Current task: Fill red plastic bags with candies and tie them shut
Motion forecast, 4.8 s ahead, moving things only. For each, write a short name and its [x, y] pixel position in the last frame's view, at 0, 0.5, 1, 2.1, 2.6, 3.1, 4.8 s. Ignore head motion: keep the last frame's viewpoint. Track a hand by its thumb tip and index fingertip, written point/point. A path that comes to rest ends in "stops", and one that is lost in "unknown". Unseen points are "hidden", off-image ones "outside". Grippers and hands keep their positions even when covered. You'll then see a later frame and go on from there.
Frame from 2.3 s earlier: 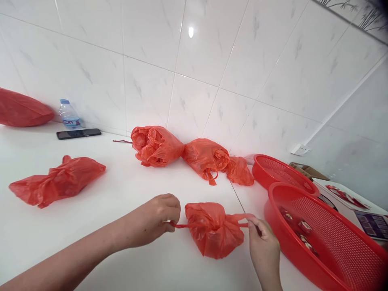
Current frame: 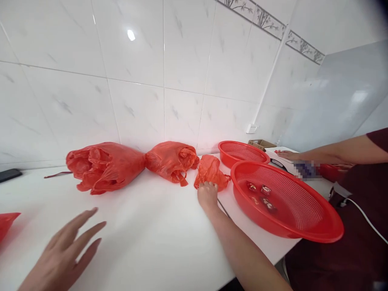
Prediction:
red plastic bag with handles: [211, 173] [197, 200] [202, 211] [160, 234] [181, 198] [184, 207] [179, 208]
left hand: [104, 238]/[117, 224] [172, 216]/[166, 191] [173, 209]/[173, 192] [138, 166]/[138, 166] [147, 232]/[149, 214] [147, 210]/[150, 202] [140, 209]/[145, 205]
right hand: [202, 188]/[199, 190] [206, 182]/[205, 176] [209, 183]/[208, 184] [177, 214]/[180, 231] [203, 203]/[203, 200] [267, 213]/[266, 200] unknown

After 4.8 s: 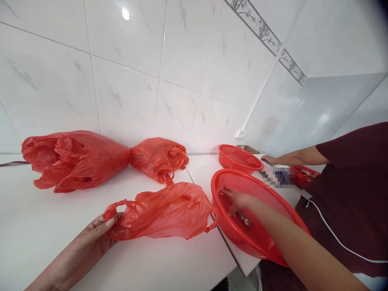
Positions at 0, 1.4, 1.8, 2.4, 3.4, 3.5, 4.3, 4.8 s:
red plastic bag with handles: [165, 213] [153, 211] [158, 208] [158, 208] [157, 210] [157, 210] [145, 199] [138, 204]
handful of red wrapped candies: hidden [152, 201] [152, 203] [152, 203] [149, 207] [148, 207] [138, 211] [129, 215]
handful of red wrapped candies: [245, 220] hidden hidden [226, 183] [159, 203] [159, 203] hidden hidden
left hand: [118, 214]/[125, 209] [110, 219]/[114, 216] [115, 218]/[117, 214] [116, 218]/[118, 216] [118, 220]/[121, 217] [118, 220]/[122, 216] [89, 170]/[94, 169] [108, 177]/[110, 184]

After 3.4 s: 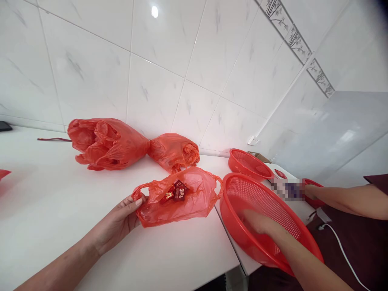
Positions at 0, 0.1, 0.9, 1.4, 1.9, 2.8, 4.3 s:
red plastic bag with handles: [178, 197] [177, 197] [175, 184] [171, 189] [166, 205] [164, 195] [175, 203]
handful of red wrapped candies: [172, 193] [172, 193] [168, 194] [164, 195] hidden hidden hidden
left hand: [146, 199]/[148, 198] [147, 199]/[149, 196] [132, 153]/[135, 153] [153, 160]/[151, 166] [160, 169]/[164, 162] [157, 171]/[170, 167] [173, 212]/[183, 185]

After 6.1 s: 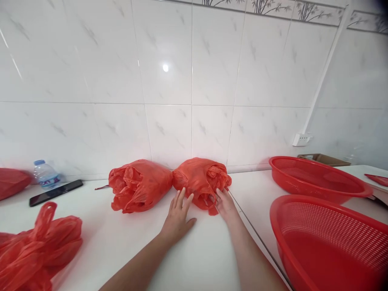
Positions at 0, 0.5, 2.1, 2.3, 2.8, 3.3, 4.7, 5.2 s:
empty red plastic bag: hidden [215, 197] [189, 257] [177, 245] [164, 268] [186, 228] [187, 267] [180, 244]
left hand: [190, 216]/[193, 195] [203, 202]/[198, 183] unknown
right hand: [217, 187]/[217, 183] [212, 193]/[212, 192] [219, 249]/[213, 248] [221, 240]/[207, 222] [196, 233]/[187, 224] [212, 233]/[212, 216] [195, 249]/[196, 213] [220, 234]/[210, 226]

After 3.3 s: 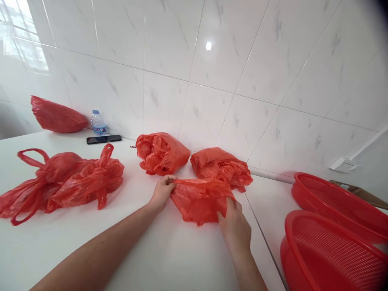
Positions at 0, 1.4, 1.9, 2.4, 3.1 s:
empty red plastic bag: [201, 200] [199, 226] [195, 209] [198, 216] [195, 207]
left hand: [176, 184]/[176, 180] [199, 221]/[205, 225] [190, 212]/[183, 210] [199, 219]/[201, 221] [195, 213]/[201, 206]
right hand: [223, 211]/[225, 199] [207, 217]/[213, 192] [230, 215]/[222, 206] [208, 217]/[204, 214] [219, 220]/[204, 213]

